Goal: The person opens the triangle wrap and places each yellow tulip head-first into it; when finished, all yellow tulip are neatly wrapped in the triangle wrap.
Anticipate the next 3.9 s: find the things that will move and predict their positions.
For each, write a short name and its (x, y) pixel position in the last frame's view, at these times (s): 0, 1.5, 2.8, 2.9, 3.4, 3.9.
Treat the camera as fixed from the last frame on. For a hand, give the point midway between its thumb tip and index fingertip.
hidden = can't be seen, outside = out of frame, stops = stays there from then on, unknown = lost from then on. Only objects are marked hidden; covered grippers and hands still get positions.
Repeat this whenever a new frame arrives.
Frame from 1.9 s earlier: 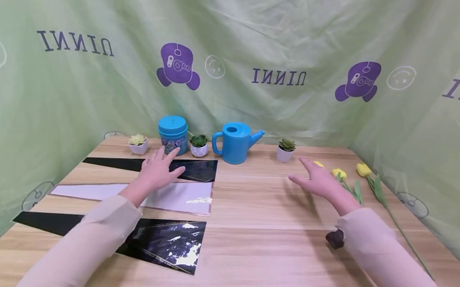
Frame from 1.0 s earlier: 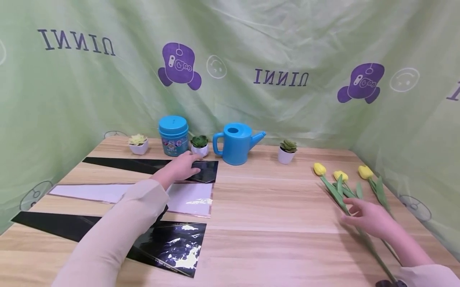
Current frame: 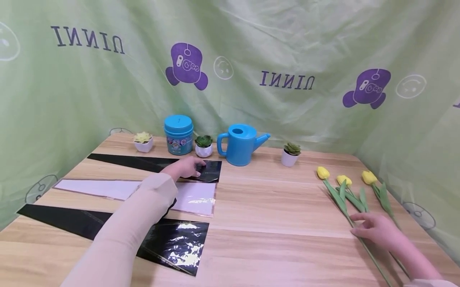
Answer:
yellow tulip: (348, 217) (342, 208) (316, 170) (314, 170) (293, 165) (282, 164)
right hand: (353, 225) (347, 219) (307, 181) (305, 180) (283, 173) (269, 170)

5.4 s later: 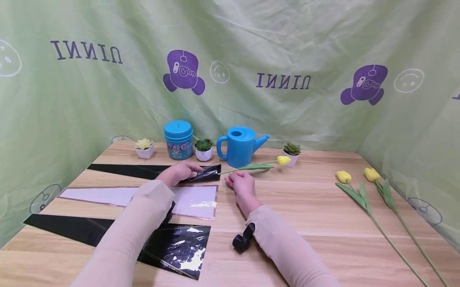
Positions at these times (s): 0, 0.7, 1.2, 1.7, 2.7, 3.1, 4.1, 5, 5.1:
yellow tulip: (243, 168) (239, 176) (239, 176) (241, 176) (240, 175) (236, 175) (223, 174) (206, 177) (205, 177)
right hand: (230, 174) (233, 171) (249, 168) (261, 170) (265, 174) (261, 174) (248, 172) (232, 174) (230, 175)

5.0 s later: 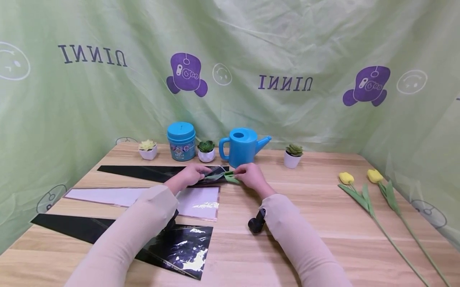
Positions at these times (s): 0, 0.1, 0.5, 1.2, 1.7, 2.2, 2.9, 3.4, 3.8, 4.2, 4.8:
right hand: (234, 175) (232, 176) (228, 176) (241, 176) (241, 174) (239, 171) (232, 172) (227, 172) (223, 172) (221, 173) (228, 175)

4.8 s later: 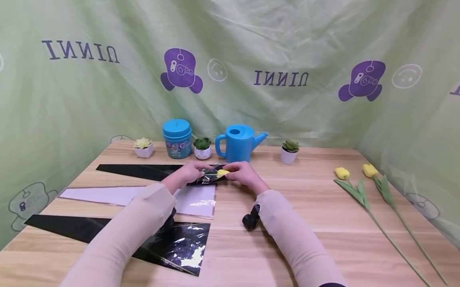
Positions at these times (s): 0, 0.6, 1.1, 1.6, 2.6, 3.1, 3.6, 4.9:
yellow tulip: (206, 173) (207, 172) (206, 171) (207, 171) (174, 169) stops
pale pink triangular flower wrap: (132, 195) (132, 195) (132, 195) (132, 195) (132, 195) (132, 195) (132, 195) (157, 198)
left hand: (207, 172) (208, 170) (207, 169) (207, 169) (191, 187) (178, 195) stops
right hand: (224, 172) (222, 170) (222, 170) (221, 170) (323, 189) (380, 213) (379, 227) (377, 219)

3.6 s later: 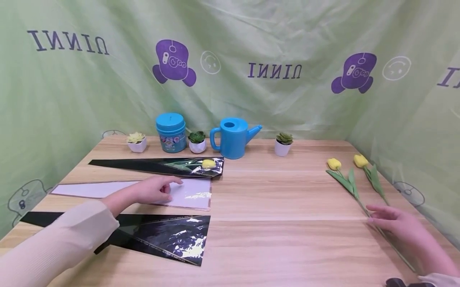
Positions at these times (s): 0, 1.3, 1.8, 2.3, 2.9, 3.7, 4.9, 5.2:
yellow tulip: (361, 203) (358, 200) (350, 178) (338, 164) (317, 168) (276, 163) (249, 170) (240, 173)
right hand: (367, 215) (366, 208) (355, 192) (338, 177) (307, 176) (266, 171) (233, 177) (226, 180)

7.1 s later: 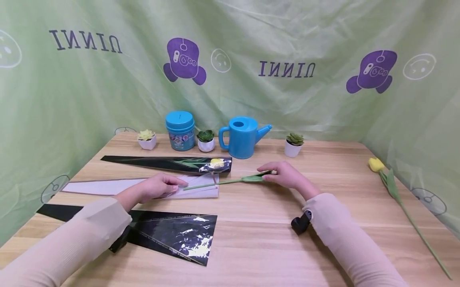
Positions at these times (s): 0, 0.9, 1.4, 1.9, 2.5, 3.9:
yellow tulip: (237, 181) (237, 183) (235, 184) (226, 186) (213, 185) (199, 190)
right hand: (261, 174) (260, 182) (260, 183) (252, 185) (238, 187) (230, 190)

